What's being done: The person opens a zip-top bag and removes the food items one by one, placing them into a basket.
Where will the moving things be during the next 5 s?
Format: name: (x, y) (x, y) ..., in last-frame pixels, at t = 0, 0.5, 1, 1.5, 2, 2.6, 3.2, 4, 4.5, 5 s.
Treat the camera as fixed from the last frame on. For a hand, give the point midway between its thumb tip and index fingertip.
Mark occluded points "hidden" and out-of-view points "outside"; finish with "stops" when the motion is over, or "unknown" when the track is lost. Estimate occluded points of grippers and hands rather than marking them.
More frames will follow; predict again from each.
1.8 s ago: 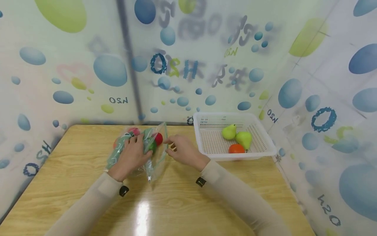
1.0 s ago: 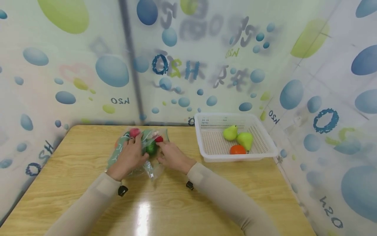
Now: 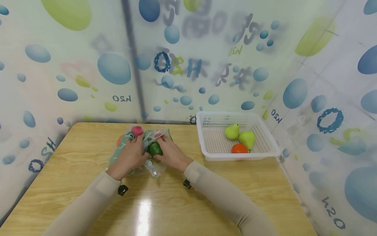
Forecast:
green avocado: (155, 149) (155, 150) (156, 150) (158, 148) (164, 144) (179, 135) (196, 125) (210, 121) (209, 129) (212, 139)
right hand: (151, 149) (150, 150) (151, 149) (152, 148) (158, 144) (173, 134) (191, 125) (205, 120) (204, 128) (203, 130)

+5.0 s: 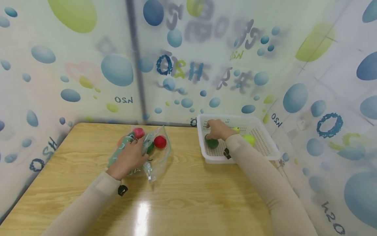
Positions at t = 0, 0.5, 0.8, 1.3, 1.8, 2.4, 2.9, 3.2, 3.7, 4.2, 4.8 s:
dark green avocado: (150, 148) (150, 148) (150, 148) (150, 148) (150, 148) (151, 152) (151, 152) (151, 153) (152, 152) (153, 155) (156, 154)
right hand: (203, 132) (201, 129) (194, 128) (171, 136) (152, 149) (149, 151) (147, 151) (146, 152) (147, 152) (148, 155) (151, 154)

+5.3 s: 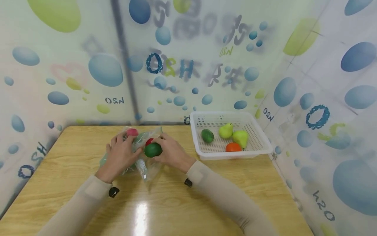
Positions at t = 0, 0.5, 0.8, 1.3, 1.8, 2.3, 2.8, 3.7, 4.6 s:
dark green avocado: (153, 150) (163, 145) (168, 143) (176, 142) (185, 138) (194, 134) (203, 132) (211, 140) (213, 144)
right hand: (149, 150) (159, 146) (163, 144) (171, 142) (181, 139) (190, 135) (199, 133) (208, 143) (211, 147)

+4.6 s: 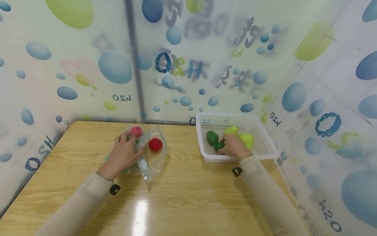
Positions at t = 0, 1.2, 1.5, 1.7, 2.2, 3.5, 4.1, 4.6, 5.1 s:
small red fruit: (156, 145) (156, 145) (156, 145) (156, 145) (156, 145) (155, 142) (152, 151) stops
right hand: (216, 149) (210, 138) (201, 135) (190, 136) (156, 149) (148, 149) stops

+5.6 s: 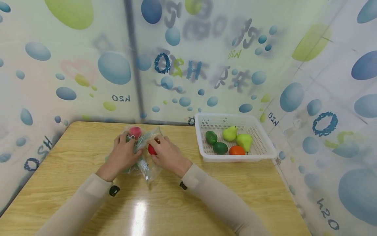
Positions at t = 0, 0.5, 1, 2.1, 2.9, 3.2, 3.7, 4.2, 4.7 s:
small red fruit: (153, 148) (157, 146) (170, 139) (209, 134) (210, 151) stops
right hand: (146, 148) (150, 146) (164, 140) (202, 133) (203, 140) (191, 135) (157, 140) (143, 149) (144, 149)

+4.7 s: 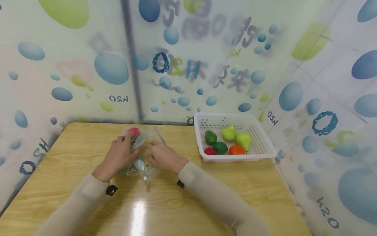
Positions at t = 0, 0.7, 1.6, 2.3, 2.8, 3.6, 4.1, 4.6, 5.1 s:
green cucumber: hidden hidden hidden (148, 157) (147, 155) (162, 144) (189, 131) (217, 126) (224, 132)
left hand: (131, 143) (135, 146) (133, 149) (136, 149) (134, 155) (131, 157) (130, 150) stops
right hand: (143, 151) (143, 150) (140, 151) (143, 157) (149, 155) (171, 141) (197, 130) (224, 131) (229, 138)

